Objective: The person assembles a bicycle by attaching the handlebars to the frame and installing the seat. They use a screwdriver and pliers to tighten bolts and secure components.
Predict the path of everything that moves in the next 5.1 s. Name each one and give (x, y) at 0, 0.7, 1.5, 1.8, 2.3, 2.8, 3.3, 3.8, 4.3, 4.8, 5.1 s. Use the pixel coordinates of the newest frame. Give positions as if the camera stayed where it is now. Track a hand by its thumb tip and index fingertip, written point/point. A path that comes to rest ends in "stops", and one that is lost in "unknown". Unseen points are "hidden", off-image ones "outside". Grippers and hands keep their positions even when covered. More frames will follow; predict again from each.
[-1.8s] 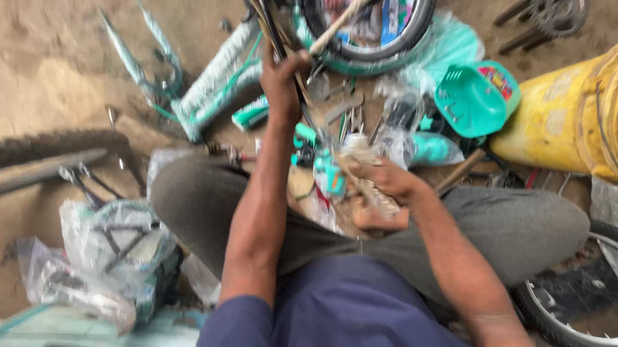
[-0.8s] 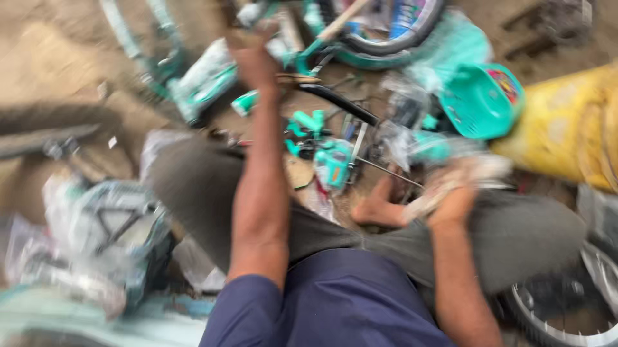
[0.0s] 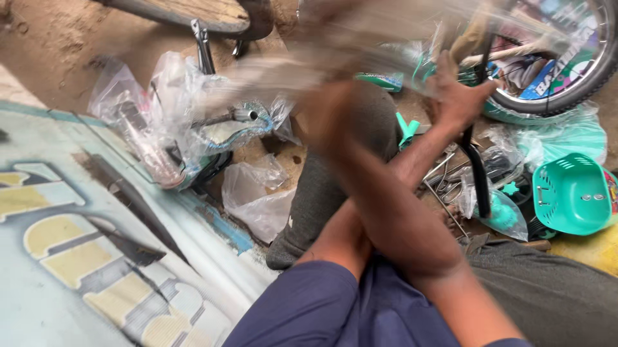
black bicycle handlebar: (479, 69) (604, 47) outside outside outside outside outside outside outside outside outside
brown wrapping paper: (464, 43) (598, 13) outside outside outside outside outside outside (536, 185) (467, 199) (467, 199)
left hand: (495, 77)/(441, 47) (549, 93)/(484, 29) (550, 193)/(551, 189) (524, 235)/(544, 230) (557, 149)/(545, 108) (537, 121)/(518, 122) (548, 155)/(541, 124) (562, 110)/(545, 111) (528, 82)/(504, 86) (524, 58)/(522, 66) (540, 39)/(524, 43)
right hand: (276, 91)/(262, 78) (546, 126)/(562, 113) (594, 149)/(592, 149) (578, 155)/(574, 153) (607, 154)/outside outside (573, 164)/(590, 159) (586, 161)/outside (475, 192)/(472, 189) (456, 197)/(463, 183) (500, 176)/(499, 173)

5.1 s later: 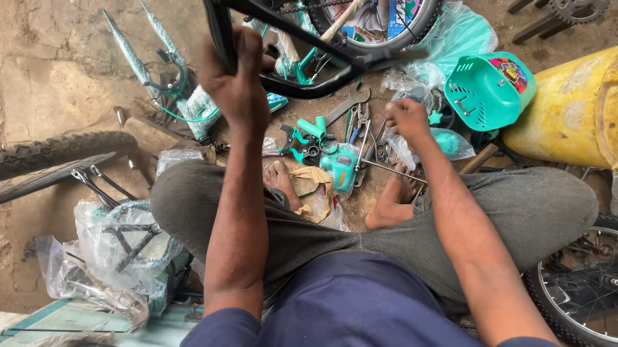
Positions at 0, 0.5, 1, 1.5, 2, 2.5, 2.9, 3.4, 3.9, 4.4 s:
black bicycle handlebar: (293, 34) (220, 101) (225, 138) (307, 2) (354, 104) (353, 122) stops
white foam tube pad: (274, 102) (274, 102) (388, 31) outside (547, 33) (396, 95) (374, 124) (413, 95) (375, 122) (368, 122)
teal and blue printed pad cover: (274, 102) (274, 102) (393, 29) outside (549, 40) (404, 98) (377, 130) (421, 98) (383, 126) (376, 126)
left hand: (254, 38)/(254, 44) (115, 91)/(133, 84) (123, 92)/(162, 82) outside (371, 96)/(380, 77) (405, 99)/(390, 63) (359, 112)/(378, 108) (337, 110)/(375, 90) (390, 136)/(378, 113) (387, 129)/(374, 114)
right hand: (387, 112)/(387, 109) (301, 125)/(301, 112) (275, 135)/(272, 119) outside (474, 91)/(505, 53) (396, 138)/(419, 93) (385, 139)/(399, 114) (425, 121)/(443, 101) (399, 136)/(405, 117) (398, 116)/(400, 118)

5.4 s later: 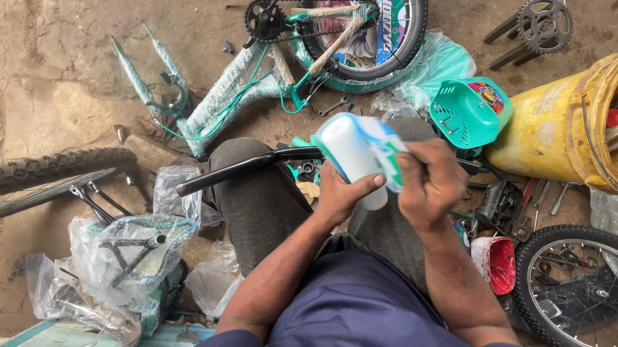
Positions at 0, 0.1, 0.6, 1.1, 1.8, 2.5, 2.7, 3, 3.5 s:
white foam tube pad: (353, 161) (362, 159) (395, 174) (390, 190) (354, 176) (338, 174) (335, 174) (327, 150) (321, 138)
teal and blue printed pad cover: (380, 149) (410, 149) (456, 168) (435, 191) (404, 251) stops
left hand: (379, 181)/(368, 150) (376, 179)/(368, 148) (392, 191)/(388, 156) (398, 194)/(387, 163) (354, 177)/(358, 145) (344, 174)/(331, 153) (339, 175)/(324, 162) (324, 154)/(323, 144) (317, 153)/(311, 138)
right hand: (410, 152)/(414, 150) (440, 153)/(445, 152) (477, 173)/(483, 176) (462, 197)/(469, 194) (422, 237)/(431, 193) (345, 196)/(340, 148) (344, 198)/(343, 156) (343, 165)/(339, 135) (334, 159)/(324, 124)

